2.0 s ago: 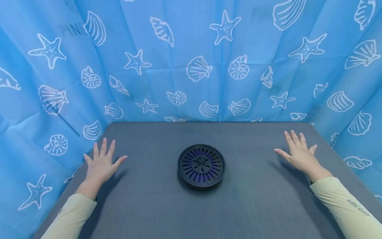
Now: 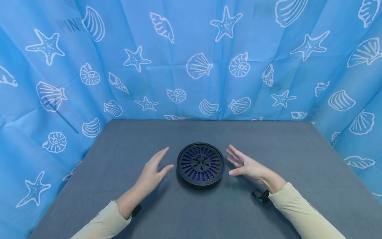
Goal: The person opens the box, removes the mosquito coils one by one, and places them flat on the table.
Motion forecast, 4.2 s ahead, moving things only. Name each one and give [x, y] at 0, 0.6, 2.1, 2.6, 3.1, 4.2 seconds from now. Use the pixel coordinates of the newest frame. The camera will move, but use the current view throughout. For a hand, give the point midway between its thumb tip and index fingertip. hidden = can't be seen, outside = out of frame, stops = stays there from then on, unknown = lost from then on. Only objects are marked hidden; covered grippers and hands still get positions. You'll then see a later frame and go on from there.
left hand: [175, 157] [195, 158] [205, 155] stops
right hand: [233, 158] [224, 162] [222, 164] unknown

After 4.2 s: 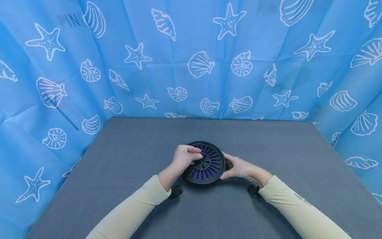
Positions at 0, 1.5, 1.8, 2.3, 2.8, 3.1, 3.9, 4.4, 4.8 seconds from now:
black slotted round lid: [203, 162] [203, 162] [202, 162] [201, 158] [188, 154] [180, 154] [164, 154] [155, 154] [150, 155]
left hand: [205, 154] [205, 154] [205, 154] [201, 149] [186, 144] [179, 144] [163, 145] [153, 145] [148, 147]

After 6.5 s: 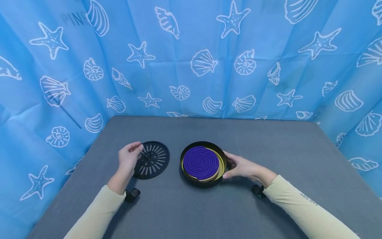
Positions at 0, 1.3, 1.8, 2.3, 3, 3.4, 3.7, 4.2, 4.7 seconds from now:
purple mosquito coil: [201, 163] [201, 163] [199, 163] [199, 163] [198, 161] [203, 156] [211, 147] [223, 132] [228, 130]
left hand: [144, 144] [186, 154] [187, 154] unknown
right hand: [224, 161] [220, 150] [219, 150] [216, 149] [211, 151] [218, 147] [226, 139] [240, 129] [244, 130]

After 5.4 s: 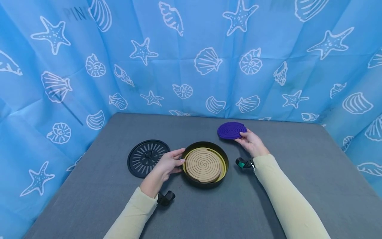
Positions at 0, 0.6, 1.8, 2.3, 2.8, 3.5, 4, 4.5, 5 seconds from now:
right hand: [247, 131] [250, 132] [256, 137] [247, 138] [235, 143] [226, 145] unknown

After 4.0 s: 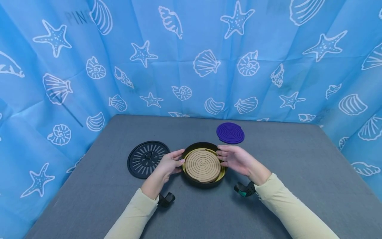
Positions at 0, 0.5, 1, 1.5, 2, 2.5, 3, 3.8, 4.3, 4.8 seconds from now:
tan mosquito coil: [202, 165] [202, 165] [201, 166] [201, 163] [199, 163] [199, 163] [200, 163] [209, 156] [219, 150] [232, 144]

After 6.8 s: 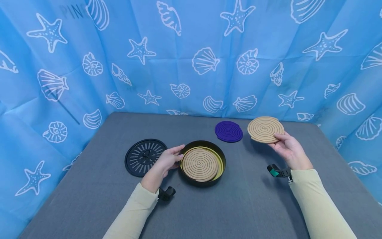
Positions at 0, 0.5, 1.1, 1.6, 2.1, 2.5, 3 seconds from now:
right hand: [280, 129] [278, 132] [274, 126] [283, 129] [289, 132] [293, 132] [297, 137]

